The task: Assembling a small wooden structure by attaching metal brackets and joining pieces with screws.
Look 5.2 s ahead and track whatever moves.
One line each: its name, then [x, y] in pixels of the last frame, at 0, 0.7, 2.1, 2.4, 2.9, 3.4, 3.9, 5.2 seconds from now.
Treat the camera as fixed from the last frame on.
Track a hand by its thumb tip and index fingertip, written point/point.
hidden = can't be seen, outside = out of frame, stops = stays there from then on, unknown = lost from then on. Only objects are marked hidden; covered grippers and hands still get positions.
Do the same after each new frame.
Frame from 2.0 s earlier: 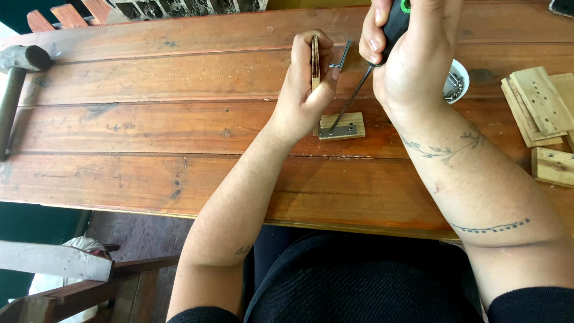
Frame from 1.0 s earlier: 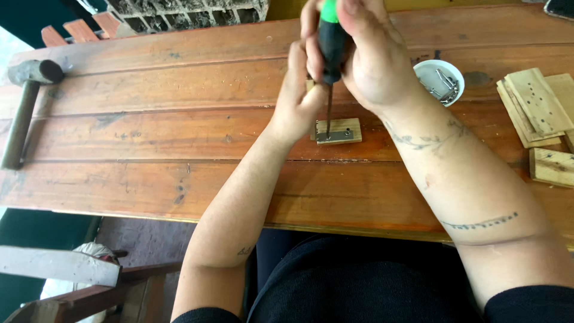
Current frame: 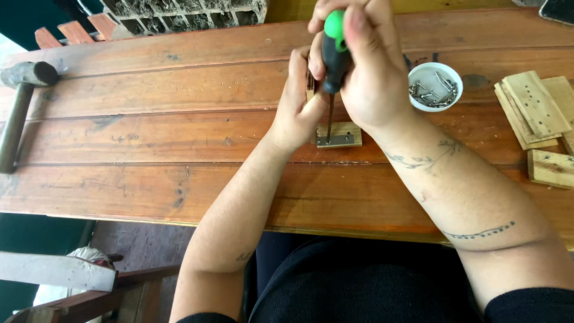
green and black screwdriver: [334, 68] [349, 81] [329, 88] [335, 86] [370, 56] [366, 55] [383, 62] [370, 70]
left hand: [326, 85]/[320, 69] [327, 82]/[318, 62] [317, 93]/[312, 57] [325, 92]/[311, 61] [317, 83]/[312, 65] [321, 86]/[313, 66] [328, 89]/[320, 65] [330, 88]/[322, 63]
right hand: [353, 15]/[323, 16] [366, 24]/[334, 54] [334, 53]/[316, 42] [360, 45]/[312, 43] [386, 3]/[377, 14] [378, 8]/[373, 18] outside/[376, 33] [372, 24]/[368, 26]

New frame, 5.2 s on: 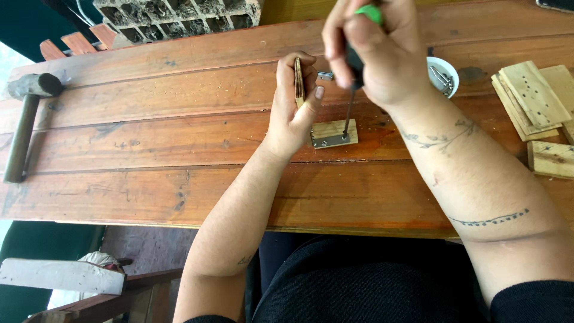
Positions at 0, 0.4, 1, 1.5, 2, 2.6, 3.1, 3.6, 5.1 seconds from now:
green and black screwdriver: [355, 68] [351, 70] [363, 48] [367, 49] [361, 53] [371, 54] [363, 62] [357, 64] [364, 62]
L-shaped wooden assembly with metal bracket: [317, 129] [315, 129] [319, 124] [319, 128] [308, 115] [308, 124] stops
left hand: [321, 88]/[313, 63] [311, 65]/[309, 55] [325, 85]/[324, 60] [328, 101]/[315, 75] [332, 126]/[316, 96] [324, 151]/[323, 108] stops
right hand: [353, 22]/[352, 25] [364, 6]/[327, 55] outside/[361, 6] outside/[366, 5] outside/[350, 18] outside/[373, 8] [373, 13]/[350, 65] outside/[346, 58] outside/[356, 54]

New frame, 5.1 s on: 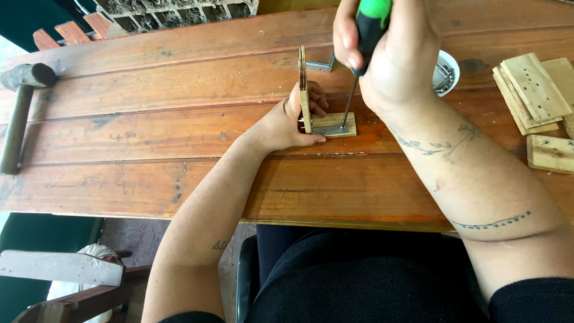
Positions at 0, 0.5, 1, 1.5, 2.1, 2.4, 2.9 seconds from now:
green and black screwdriver: [365, 49] [357, 47] [361, 46] [371, 40] [350, 52] [314, 61] [289, 77]
left hand: [326, 143]/[321, 97] [324, 143]/[320, 97] [324, 144]/[319, 97] [323, 144]/[320, 96] [324, 144]/[319, 106] [323, 144]/[315, 105] [323, 144]/[314, 81]
right hand: outside/[357, 41] outside/[349, 7] outside/[349, 37] outside/[361, 25] outside/[345, 30] [325, 4]/[306, 22] [268, 36]/[263, 48]

